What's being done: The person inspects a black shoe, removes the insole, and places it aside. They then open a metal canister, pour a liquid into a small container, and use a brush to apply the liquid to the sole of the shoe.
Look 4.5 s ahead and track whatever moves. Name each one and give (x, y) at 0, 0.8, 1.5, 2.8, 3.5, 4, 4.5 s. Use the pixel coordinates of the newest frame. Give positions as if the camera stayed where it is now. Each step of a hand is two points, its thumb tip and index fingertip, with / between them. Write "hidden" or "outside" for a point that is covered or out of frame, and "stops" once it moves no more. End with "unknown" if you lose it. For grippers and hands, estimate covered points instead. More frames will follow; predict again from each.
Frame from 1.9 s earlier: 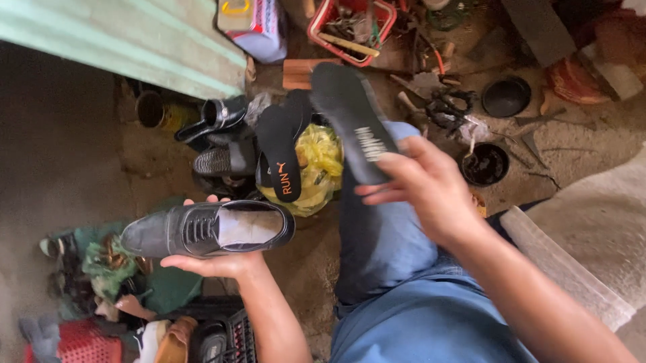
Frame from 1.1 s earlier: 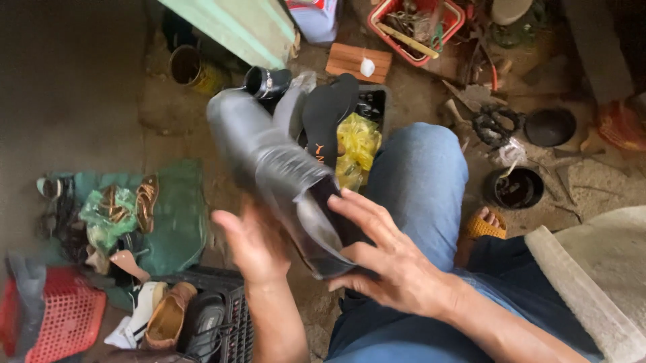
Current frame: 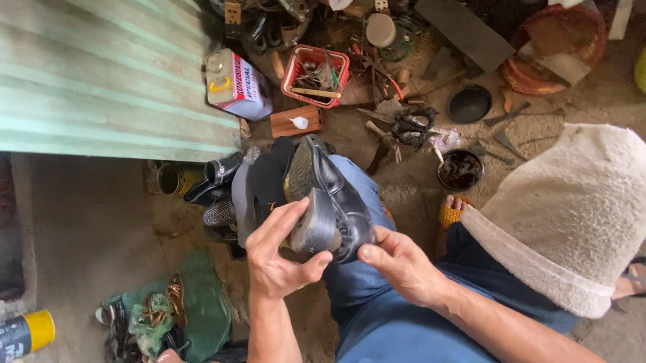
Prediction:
black leather shoe: (325, 202) (392, 270) (444, 259) (475, 265) (581, 150) outside outside
left hand: (330, 254)/(304, 203) (357, 276)/(370, 223) (435, 293)/(443, 218) (427, 280)/(427, 203) (427, 199)/(421, 208) (353, 141)/(362, 140) unknown
right hand: (364, 251)/(356, 247) (418, 327)/(418, 223) (449, 313)/(471, 234) (501, 333)/(573, 270) outside outside outside

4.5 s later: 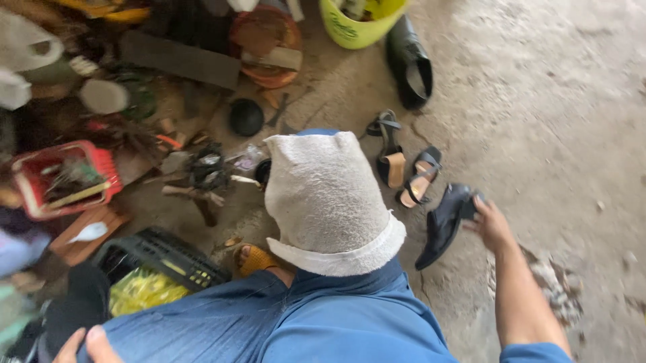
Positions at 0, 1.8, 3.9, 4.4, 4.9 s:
black leather shoe: (409, 63) (258, 91) hidden hidden outside
metal adhesive canister with yellow handle: (18, 242) (18, 242) outside outside outside
right hand: (473, 197)/(474, 193) (337, 165)/(303, 101) unknown

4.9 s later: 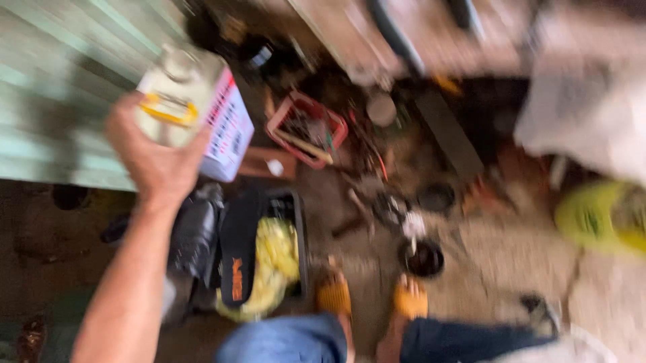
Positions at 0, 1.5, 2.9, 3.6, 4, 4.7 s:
metal adhesive canister with yellow handle: (194, 109) (336, 209) (325, 209) stops
round metal screw cap: (180, 66) (349, 195) (334, 201) (340, 200) stops
small black glue pot with brush: (421, 257) (395, 190) (384, 199) stops
left hand: (206, 128)/(143, 98) (323, 240)/(316, 197) (314, 242)/(304, 187) (318, 239)/(313, 187) stops
right hand: (570, 334)/(597, 322) (386, 216)/(407, 172) (338, 210)/(350, 197) (330, 207)/(344, 200) (332, 207)/(342, 198) (335, 211)/(346, 198)

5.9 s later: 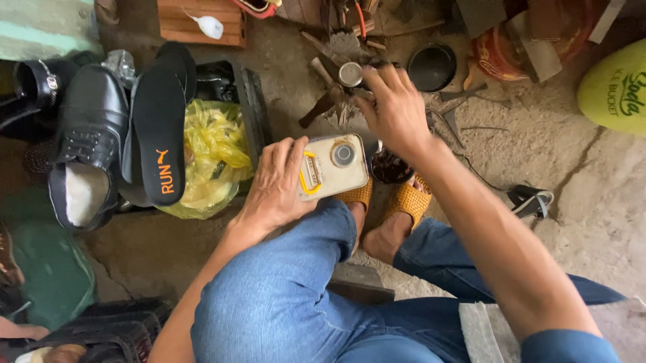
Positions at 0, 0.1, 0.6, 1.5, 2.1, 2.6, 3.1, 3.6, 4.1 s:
metal adhesive canister with yellow handle: (333, 166) (331, 160) (328, 161) (330, 169) (329, 160) (329, 161) (328, 159) (338, 148) (341, 148)
small white plastic plug: (343, 153) (344, 148) (343, 147) (344, 157) (365, 157) (460, 135) (456, 155) (455, 149) (455, 149)
small black glue pot with brush: (390, 165) (390, 165) (390, 165) (390, 165) (390, 165) (390, 165) (390, 165) (398, 148) (405, 143)
left hand: (314, 197)/(304, 138) (312, 196)/(306, 132) (314, 195)/(304, 133) (313, 200)/(308, 140) (312, 195)/(302, 134) (316, 196)/(305, 134) (315, 194)/(301, 132) (340, 181)/(304, 123) (334, 182)/(300, 118)
right hand: (357, 103)/(361, 79) (358, 147)/(359, 140) (343, 160)/(345, 156) (342, 173)/(353, 159) (356, 171)/(371, 164) (474, 139)/(467, 137) (471, 160)/(480, 165) (382, 174)/(409, 124) (404, 168)/(447, 152)

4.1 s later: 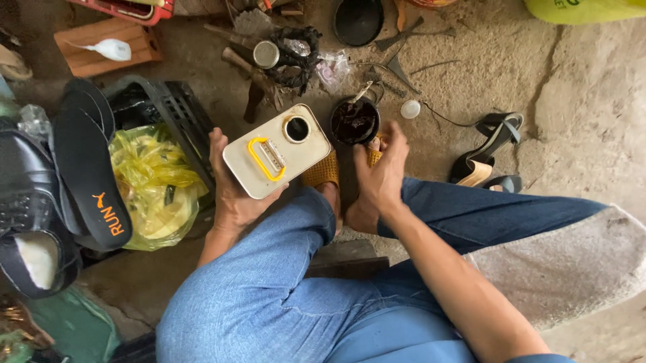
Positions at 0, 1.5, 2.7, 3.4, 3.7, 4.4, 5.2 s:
metal adhesive canister with yellow handle: (277, 151) (308, 155) (308, 153) (305, 154) (304, 153) (299, 150) (282, 139)
left hand: (284, 184)/(218, 136) (299, 187)/(290, 113) (293, 190)/(279, 112) (291, 193)/(273, 113) (288, 192)/(271, 115) (284, 185)/(267, 115) (264, 171)/(248, 97)
right hand: (355, 148)/(393, 120) (346, 166)/(330, 169) (353, 167)/(330, 170) (353, 173)/(332, 175) (351, 173)/(332, 173) (341, 174)/(330, 169) (310, 171)/(310, 112)

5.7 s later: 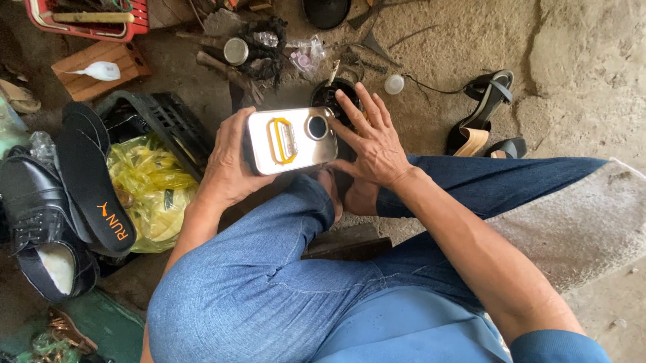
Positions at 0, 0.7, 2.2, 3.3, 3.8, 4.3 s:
right hand: (323, 163)/(323, 118) (319, 162)/(315, 138) (312, 169)/(310, 133) (315, 173)/(308, 116) (308, 167)/(304, 132) (318, 164)/(322, 152)

